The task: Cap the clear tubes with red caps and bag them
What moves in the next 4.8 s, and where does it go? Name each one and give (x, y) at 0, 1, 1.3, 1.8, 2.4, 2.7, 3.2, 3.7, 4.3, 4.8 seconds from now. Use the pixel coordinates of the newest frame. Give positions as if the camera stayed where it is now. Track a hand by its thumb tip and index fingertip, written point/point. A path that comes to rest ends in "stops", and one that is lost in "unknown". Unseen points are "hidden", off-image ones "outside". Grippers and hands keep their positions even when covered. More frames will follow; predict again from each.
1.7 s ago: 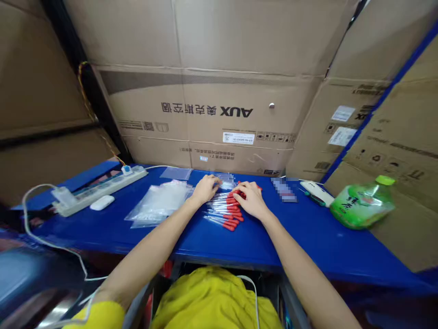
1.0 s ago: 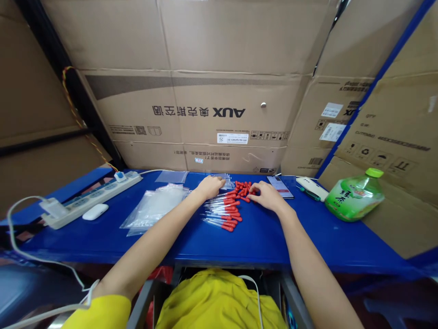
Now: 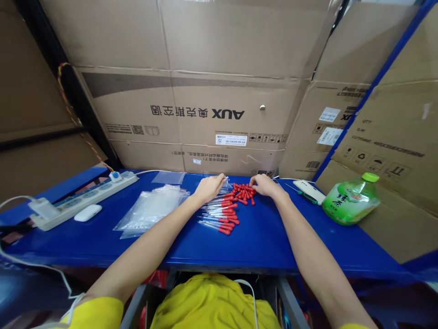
red cap: (253, 187) (231, 178) (230, 178) (231, 175) (230, 180) (229, 184) (231, 177) (232, 178) (232, 180) (234, 176)
right hand: (256, 187)/(250, 188) (230, 182)/(231, 179) (229, 178)/(229, 177) (228, 178)/(229, 178) (228, 182)/(228, 182) (227, 184)/(227, 185) (232, 180)/(231, 177) (230, 181)/(229, 180) (231, 183)/(229, 181) (233, 177)/(233, 175)

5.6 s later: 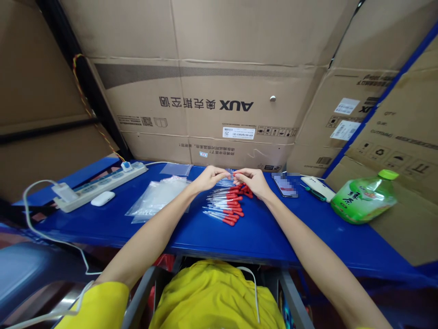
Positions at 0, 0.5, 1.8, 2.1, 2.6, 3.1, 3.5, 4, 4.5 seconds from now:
red cap: (236, 174) (235, 174) (237, 174) (236, 175) (238, 172) (239, 172) (238, 172) (258, 161) (234, 188)
clear tube: (226, 174) (225, 174) (227, 174) (226, 174) (227, 171) (229, 171) (228, 172) (244, 159) (222, 189)
left hand: (230, 175)/(230, 181) (230, 174)/(231, 181) (231, 173)/(233, 179) (232, 175)/(233, 180) (232, 175)/(232, 176) (229, 171)/(229, 178) (230, 172)/(230, 179) (224, 177)/(224, 177) (222, 184)/(223, 184)
right hand: (235, 175)/(233, 175) (234, 176)/(232, 175) (237, 175)/(235, 174) (236, 177)/(235, 176) (236, 175)/(235, 173) (237, 175)/(237, 174) (237, 175)/(236, 175) (255, 163)/(257, 163) (233, 189)/(231, 190)

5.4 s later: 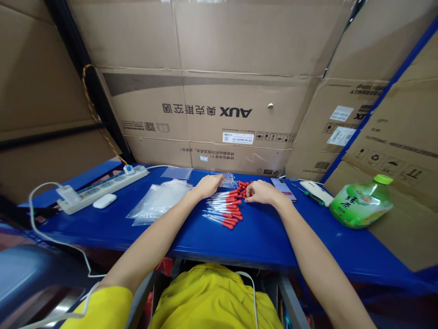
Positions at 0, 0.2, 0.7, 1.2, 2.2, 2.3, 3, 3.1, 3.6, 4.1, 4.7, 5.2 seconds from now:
red cap: (246, 193) (245, 192) (243, 182) (237, 175) (237, 179) (237, 179) (238, 179) (238, 179) (236, 181) (239, 178) stops
left hand: (218, 183)/(224, 182) (224, 178)/(223, 179) (230, 177)/(231, 181) (233, 176)/(234, 185) (233, 182)/(235, 184) (234, 180)/(234, 181) (232, 180)/(233, 186) (232, 181)/(232, 187) (233, 183)/(233, 188) (233, 181)/(233, 181) (231, 180)/(233, 182) (233, 182)/(234, 184)
right hand: (247, 201)/(250, 200) (250, 202)/(248, 200) (247, 186)/(242, 181) (237, 177)/(237, 177) (234, 182)/(235, 181) stops

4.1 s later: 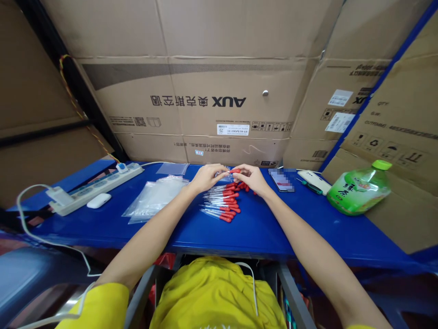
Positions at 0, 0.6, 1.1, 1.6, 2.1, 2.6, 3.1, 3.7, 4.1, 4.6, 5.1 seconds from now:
red cap: (235, 171) (235, 171) (235, 171) (233, 174) (233, 172) (234, 171) (235, 171) (234, 177) (231, 186) stops
clear tube: (224, 173) (225, 172) (225, 173) (224, 174) (224, 173) (225, 171) (225, 172) (225, 177) (220, 187) stops
red cap: hidden hidden hidden hidden hidden hidden hidden hidden hidden (247, 176) (252, 185)
left hand: (229, 175)/(229, 174) (227, 174)/(230, 176) (229, 175)/(231, 178) (229, 175)/(231, 179) (229, 176)/(230, 178) (228, 174)/(227, 174) (229, 174)/(228, 175) (229, 177)/(228, 179) (221, 180)/(222, 181) (220, 182)/(221, 182) (220, 176)/(222, 176)
right hand: (233, 175)/(232, 172) (232, 175)/(233, 173) (232, 175)/(232, 174) (230, 177)/(230, 176) (230, 176)/(231, 174) (232, 173)/(233, 171) (232, 175)/(233, 172) (231, 178)/(232, 177) (230, 185)/(233, 187) (245, 175)/(247, 179) (250, 196)/(256, 191)

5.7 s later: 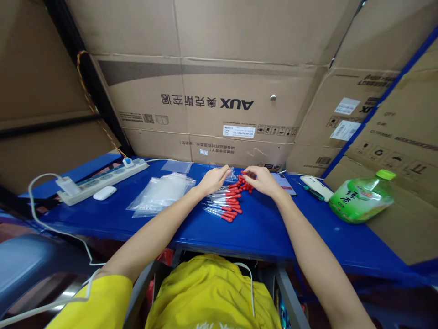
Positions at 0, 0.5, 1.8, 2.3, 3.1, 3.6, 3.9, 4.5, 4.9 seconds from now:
right hand: (245, 177)/(243, 177) (237, 174)/(235, 175) (235, 177)/(236, 179) (235, 175)/(236, 175) (236, 176)/(236, 175) (238, 174)/(238, 173) (237, 175)/(238, 176) stops

